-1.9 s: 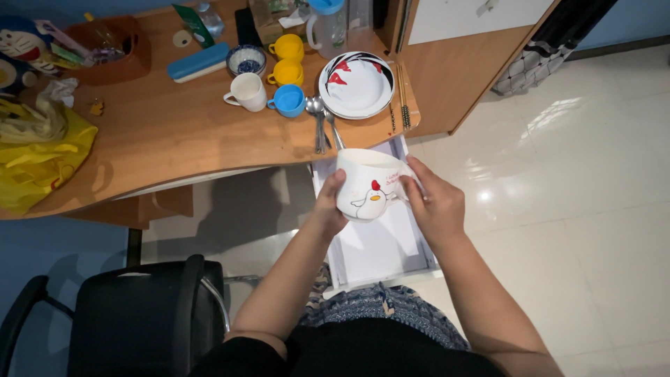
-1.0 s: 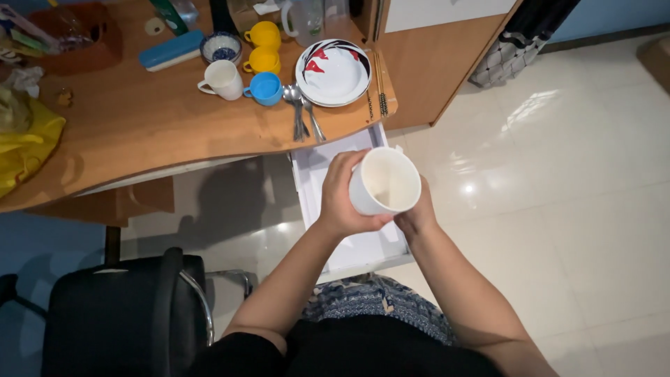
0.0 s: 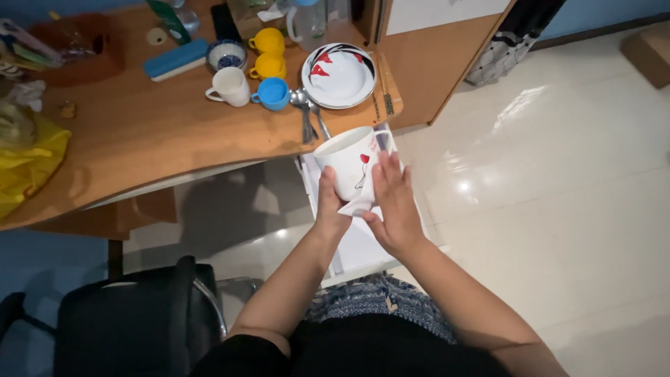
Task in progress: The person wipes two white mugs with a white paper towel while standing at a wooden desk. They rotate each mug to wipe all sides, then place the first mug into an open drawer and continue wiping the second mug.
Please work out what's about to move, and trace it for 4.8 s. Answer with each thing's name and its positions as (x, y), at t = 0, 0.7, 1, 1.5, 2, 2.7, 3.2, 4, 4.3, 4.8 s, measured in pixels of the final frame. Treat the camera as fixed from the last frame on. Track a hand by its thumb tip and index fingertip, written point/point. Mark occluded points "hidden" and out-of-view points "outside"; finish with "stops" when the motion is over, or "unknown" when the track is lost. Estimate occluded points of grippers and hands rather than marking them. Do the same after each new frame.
white mug with chicken print: (349, 165) (288, 173) (271, 178) (265, 178) (306, 181) (251, 230) (197, 253) (323, 215) (355, 225) (357, 237)
folded white paper towel: (359, 202) (293, 207) (263, 203) (262, 199) (320, 196) (306, 183) (252, 127) (268, 136) stops
left hand: (323, 168)/(345, 155) (258, 164)/(292, 161) (254, 172)/(276, 173) (247, 175)/(272, 165) (281, 166)/(309, 164) (216, 228)/(248, 222) (166, 258)/(195, 243) (317, 195)/(322, 221) (356, 213)/(340, 231) (358, 222)/(344, 240)
right hand: (362, 220)/(375, 163) (289, 221)/(286, 173) (248, 241)/(247, 174) (253, 233)/(253, 168) (310, 221)/(307, 167) (302, 176)/(312, 184) (238, 135)/(245, 116) (318, 235)/(329, 189) (344, 234)/(361, 208) (356, 237)/(363, 228)

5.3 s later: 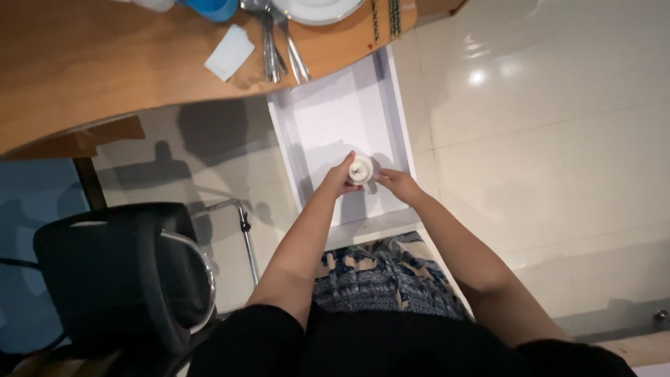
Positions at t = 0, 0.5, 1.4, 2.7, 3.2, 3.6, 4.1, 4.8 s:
white mug with chicken print: (360, 170) (363, 105) (363, 79) (373, 76) (375, 76) (375, 72) (361, 68) (370, 74)
left hand: (354, 151)/(351, 169) (349, 90)/(356, 104) (337, 83)/(362, 88) (362, 89)/(350, 87) (368, 86)/(351, 84) (385, 89)/(361, 69) (366, 80)/(337, 66) (352, 162)/(339, 145)
right hand: (375, 181)/(379, 173) (391, 228)/(392, 215) (389, 236)/(394, 220) (392, 235)/(398, 217) (391, 233)/(398, 216) (394, 235)/(400, 217) (393, 234)/(399, 215) (392, 217)/(398, 207)

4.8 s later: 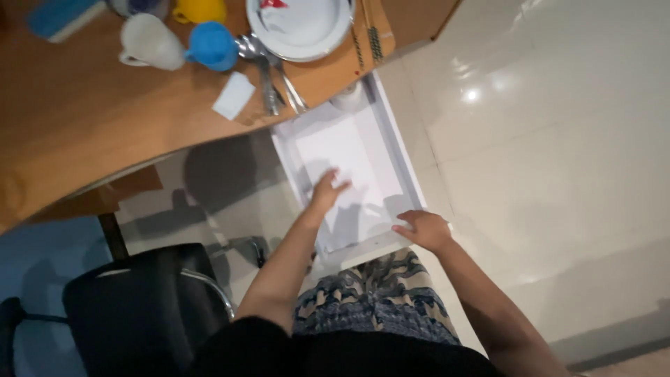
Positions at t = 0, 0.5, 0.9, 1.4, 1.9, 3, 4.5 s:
white mug with green cartoon print: (152, 43) (152, 43) (152, 43) (152, 43) (147, 37) (138, 11) (104, 12)
folded white paper towel: (233, 95) (233, 95) (233, 95) (233, 95) (233, 95) hidden (148, 25)
left hand: (350, 182)/(336, 169) (268, 210)/(265, 201) (220, 164)/(218, 158) (181, 98)/(160, 83) (185, 79)/(171, 56) (173, 41)/(189, 4) outside
right hand: (395, 226)/(400, 216) (346, 224)/(351, 221) (364, 217)/(362, 219) (270, 130)/(274, 128) (163, 70)/(162, 18) (189, 51)/(228, 24) (137, 74)/(154, 80)

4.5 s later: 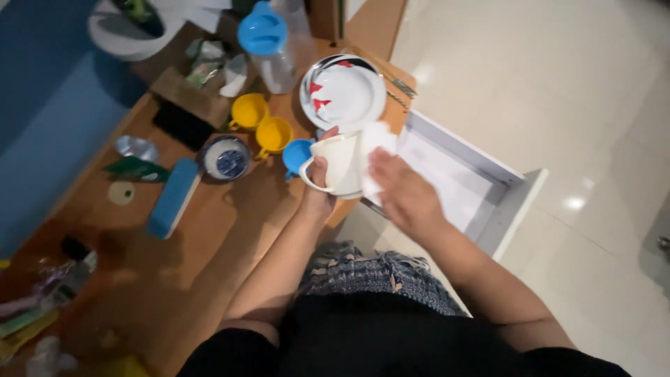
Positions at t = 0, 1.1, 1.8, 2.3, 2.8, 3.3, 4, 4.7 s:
white mug with green cartoon print: (341, 164) (528, 184) (545, 197) (524, 178) (504, 162) (499, 164) (513, 167) (550, 175)
folded white paper towel: (377, 155) (560, 161) (547, 197) (541, 182) (519, 166) (513, 178) (550, 157) (589, 155)
left hand: (311, 155)/(329, 130) (525, 160)/(519, 141) (528, 164)/(545, 154) (507, 140)/(528, 141) (483, 125)/(507, 126) (476, 123)/(510, 129) (491, 126)/(525, 132) (512, 157)/(532, 128)
right hand: (379, 195)/(384, 194) (557, 247)/(560, 185) (575, 274)/(560, 226) (550, 252)/(550, 203) (528, 232)/(523, 182) (515, 236)/(516, 187) (548, 223)/(568, 158) (636, 225)/(635, 158)

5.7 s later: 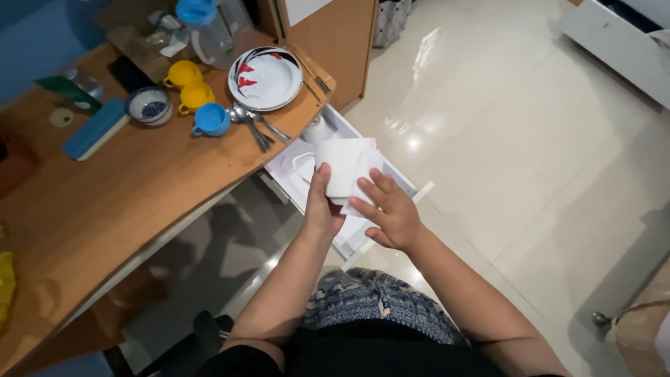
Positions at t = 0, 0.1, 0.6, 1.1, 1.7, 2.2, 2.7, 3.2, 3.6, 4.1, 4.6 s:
white mug with green cartoon print: (341, 170) (338, 174) (319, 177) (314, 176) (339, 173) (353, 166) (355, 180) (353, 185) (339, 186) (317, 232) (313, 257)
folded white paper towel: (363, 180) (362, 187) (333, 190) (325, 199) (362, 182) (380, 157) (374, 155) (377, 161) (366, 185) (324, 224) (324, 271)
left hand: (324, 169)/(328, 155) (318, 171)/(325, 158) (296, 169)/(307, 155) (278, 163)/(308, 165) (298, 161)/(325, 153) (325, 167)/(339, 152) (317, 180)/(336, 159) (314, 182)/(335, 166) (299, 187)/(323, 170) (284, 227)/(307, 208) (272, 247)/(303, 231)
right hand: (366, 238)/(347, 200) (363, 233)/(349, 193) (330, 240)/(324, 190) (312, 241)/(308, 200) (352, 229)/(349, 193) (397, 211)/(366, 183) (410, 209)/(368, 180) (412, 217)/(369, 188) (376, 212)/(358, 198) (344, 271)/(312, 225) (338, 297)/(307, 245)

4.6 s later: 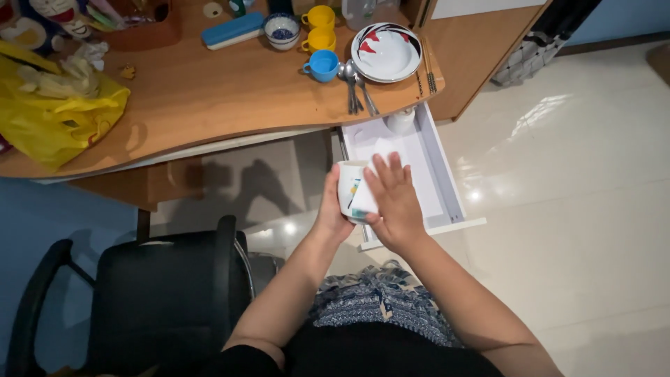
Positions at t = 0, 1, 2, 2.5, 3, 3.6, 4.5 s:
white mug with green cartoon print: (357, 191) (393, 160) (455, 143) (471, 148) (456, 150) (396, 151) (354, 152)
folded white paper towel: (365, 195) (416, 167) (489, 161) (491, 157) (487, 142) (427, 139) (370, 175)
left hand: (331, 161)/(360, 166) (361, 143)/(388, 139) (420, 139)/(441, 134) (435, 141)/(457, 132) (423, 139)/(445, 132) (362, 140)/(391, 133) (322, 141)/(353, 139)
right hand: (364, 221)/(363, 168) (427, 207)/(409, 152) (501, 202)/(479, 157) (500, 196)/(477, 150) (498, 176)/(473, 133) (430, 175)/(416, 123) (377, 209)/(360, 163)

